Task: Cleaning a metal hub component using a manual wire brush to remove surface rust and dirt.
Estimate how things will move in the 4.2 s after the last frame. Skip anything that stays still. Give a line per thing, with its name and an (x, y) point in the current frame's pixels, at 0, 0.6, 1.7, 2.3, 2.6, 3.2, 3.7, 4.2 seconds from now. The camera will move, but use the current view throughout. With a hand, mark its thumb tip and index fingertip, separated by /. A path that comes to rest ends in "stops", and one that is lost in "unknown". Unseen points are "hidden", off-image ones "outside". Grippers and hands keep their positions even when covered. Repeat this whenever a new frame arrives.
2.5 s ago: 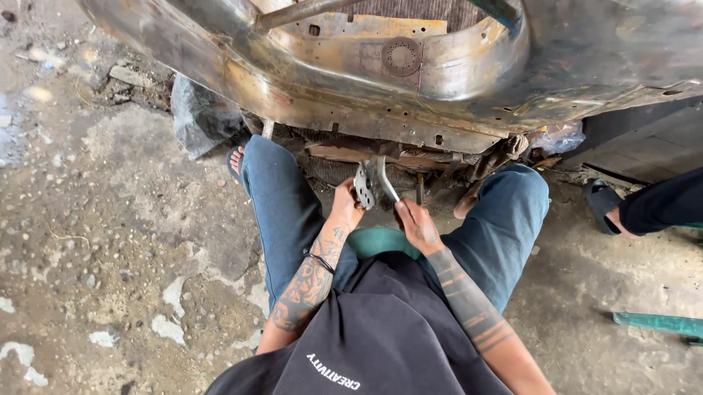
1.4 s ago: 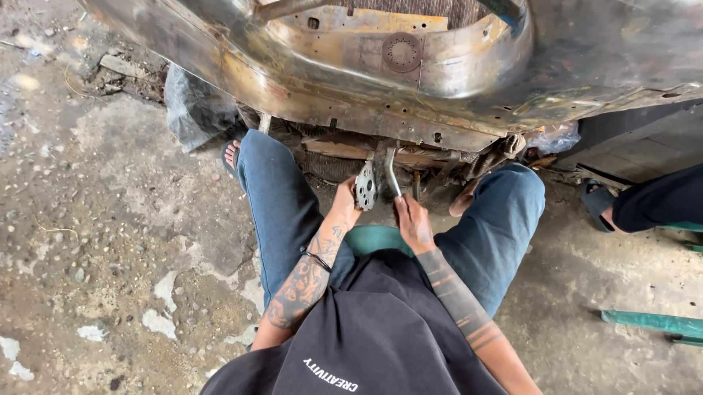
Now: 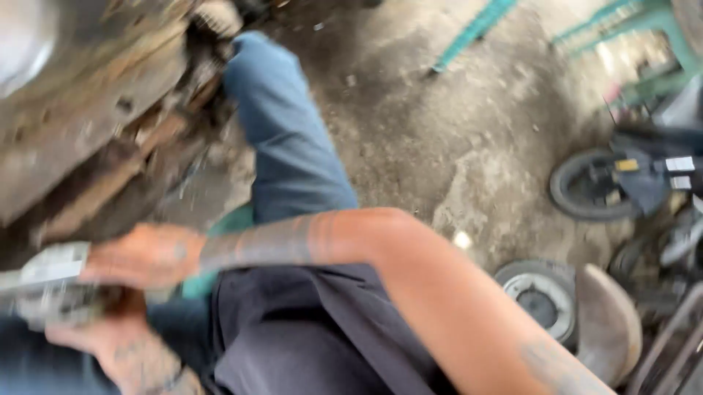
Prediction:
round perforated metal hub: (60, 294) (290, 161) (288, 160) (294, 159) (291, 162) (298, 161) (305, 158) (307, 154)
red-handled wire brush: (44, 274) (318, 147) (312, 155) (322, 140) (323, 147) (324, 141) (322, 144) (327, 132)
left hand: (108, 298)/(70, 295) (279, 156)/(283, 156) (285, 149)/(288, 156) (289, 147)/(295, 155) (289, 146)/(296, 152) (293, 142)/(304, 149) (298, 143)/(307, 149) (298, 146)/(308, 154)
right hand: (112, 261)/(97, 261) (335, 169)/(345, 178) (330, 170)/(345, 179) (338, 155)/(348, 167) (339, 157)/(349, 168) (337, 157)/(349, 169) (335, 160)/(348, 170) (341, 153)/(351, 166)

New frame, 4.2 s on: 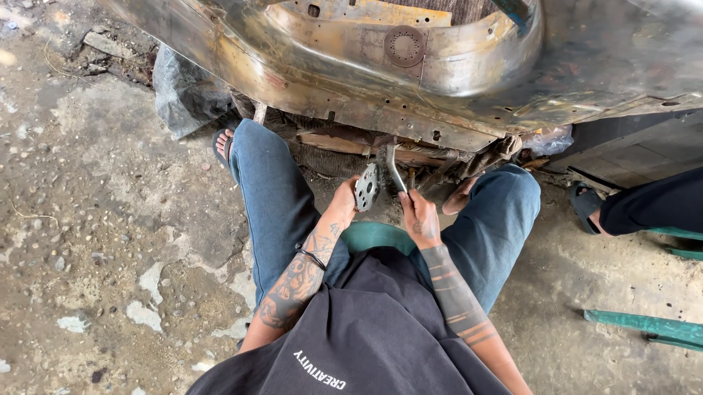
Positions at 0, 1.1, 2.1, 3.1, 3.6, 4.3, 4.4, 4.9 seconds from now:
round perforated metal hub: (367, 188) (363, 186) (367, 182) (347, 170) (356, 178) (362, 181) stops
red-handled wire brush: (395, 176) (390, 177) (411, 173) (402, 176) (374, 189) (391, 182) (394, 177) (386, 187)
left hand: (363, 178)/(368, 188) (362, 174)/(362, 187) (360, 172)/(364, 177) (342, 156)/(344, 171) (350, 172)/(346, 180) (354, 175)/(358, 174) (354, 177)/(359, 173) (359, 174)/(362, 168)

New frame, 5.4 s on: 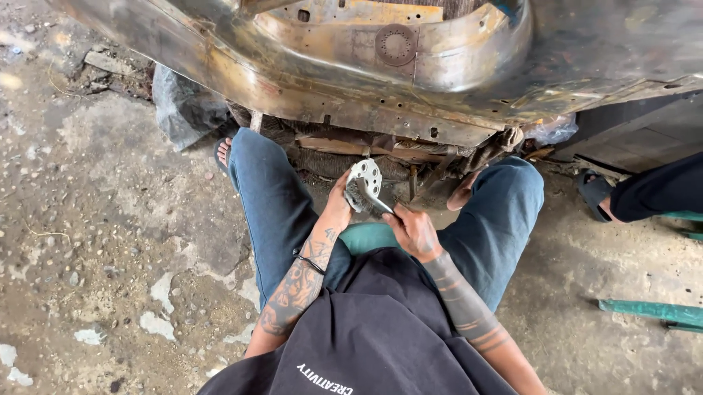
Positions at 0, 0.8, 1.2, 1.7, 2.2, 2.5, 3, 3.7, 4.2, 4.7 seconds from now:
round perforated metal hub: (365, 182) (362, 187) (361, 188) (366, 186) (358, 178) (365, 178) (374, 179) (378, 180) stops
red-handled wire brush: (372, 200) (376, 200) (379, 196) (372, 208) (386, 183) (391, 178) (397, 176) (400, 180) (404, 173) (405, 179)
left hand: (352, 178)/(360, 170) (352, 176)/(363, 170) (355, 176)/(366, 172) (355, 178)/(365, 174) (349, 172)/(360, 170) (355, 176)/(356, 179) (368, 181)/(368, 174) (377, 184)/(375, 169) (380, 189)/(375, 171) (380, 189)/(376, 171)
right hand: (387, 213)/(400, 223) (388, 212)/(401, 223) (386, 213)/(399, 223) (384, 216)/(399, 226) (392, 204)/(401, 217) (398, 198)/(408, 212) (408, 196)/(411, 213) stops

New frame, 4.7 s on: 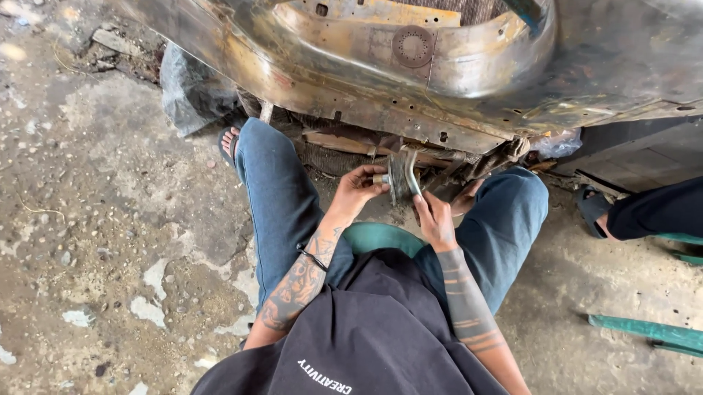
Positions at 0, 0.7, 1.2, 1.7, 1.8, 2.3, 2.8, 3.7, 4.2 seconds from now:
round perforated metal hub: (390, 179) (370, 168) (374, 188) (376, 168) (364, 169) (347, 165) (357, 168) (377, 176) (372, 172)
red-handled wire brush: (412, 180) (419, 172) (417, 172) (421, 170) (423, 169) (425, 172) (432, 174) (423, 173) (437, 168)
left hand: (387, 188)/(385, 169) (361, 166)/(367, 156) (365, 169)/(386, 166) (373, 177)/(363, 154) (368, 178)/(360, 161) (312, 156)/(349, 139) (329, 161)/(355, 144) (353, 179)/(374, 155) (354, 177)/(371, 153)
right hand: (418, 197)/(421, 215) (422, 189)/(419, 207) (422, 188)/(421, 207) (425, 187)/(423, 205) (427, 187)/(424, 205) (439, 188)/(426, 200) (427, 193)/(423, 190) (422, 194)/(434, 191) (430, 191)/(426, 184)

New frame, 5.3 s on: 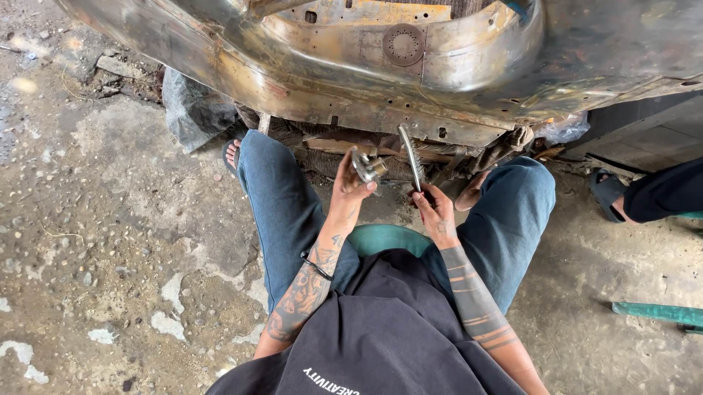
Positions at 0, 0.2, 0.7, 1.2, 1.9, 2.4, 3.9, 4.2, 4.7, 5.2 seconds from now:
round perforated metal hub: (366, 168) (354, 165) (355, 167) (352, 169) (364, 176) (359, 174) (364, 187) (367, 185) (363, 182) (371, 183)
red-handled wire brush: (414, 163) (417, 164) (413, 165) (409, 171) (404, 194) (422, 165) (403, 183) (415, 177) stops
left hand: (379, 186)/(356, 147) (378, 187)/(334, 143) (353, 184)/(337, 145) (333, 171)/(342, 151) (352, 178)/(362, 158) (338, 168)/(355, 157) (332, 173)/(379, 166) (336, 171)/(382, 167) (325, 169)/(383, 170) (335, 168)/(389, 171)
right hand: (413, 194)/(412, 185) (413, 198)/(421, 188) (408, 201)/(420, 191) (410, 204)/(422, 193) (425, 208)/(432, 198) (427, 201)/(422, 189) (417, 202)/(424, 194) (436, 191)/(443, 189) stops

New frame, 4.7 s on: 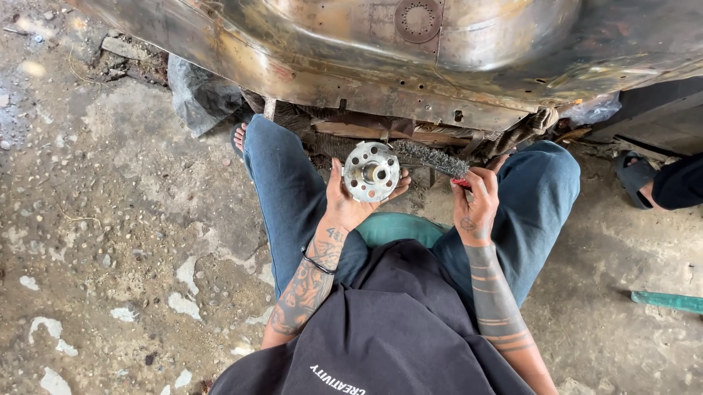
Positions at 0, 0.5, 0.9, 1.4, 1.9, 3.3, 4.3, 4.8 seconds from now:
round perforated metal hub: (371, 172) (380, 174) (396, 193) (421, 228) (432, 232) (439, 229) (438, 240) (437, 240)
red-handled wire brush: (433, 162) (432, 163) (489, 155) (520, 163) (555, 171) (570, 174) (567, 215) (559, 219)
left hand: (331, 159)/(393, 159) (342, 158)/(399, 161) (361, 184)/(403, 169) (383, 233)/(405, 195) (425, 257)/(411, 193) (430, 259)/(404, 190) (437, 257)/(425, 224) (432, 257)/(413, 228)
right hand: (453, 175)/(461, 173) (452, 180)/(460, 177) (444, 195)/(449, 182) (453, 229)/(458, 216) (467, 242)/(475, 231) (476, 250)/(482, 241) (452, 282)/(460, 265) (454, 282)/(461, 276)

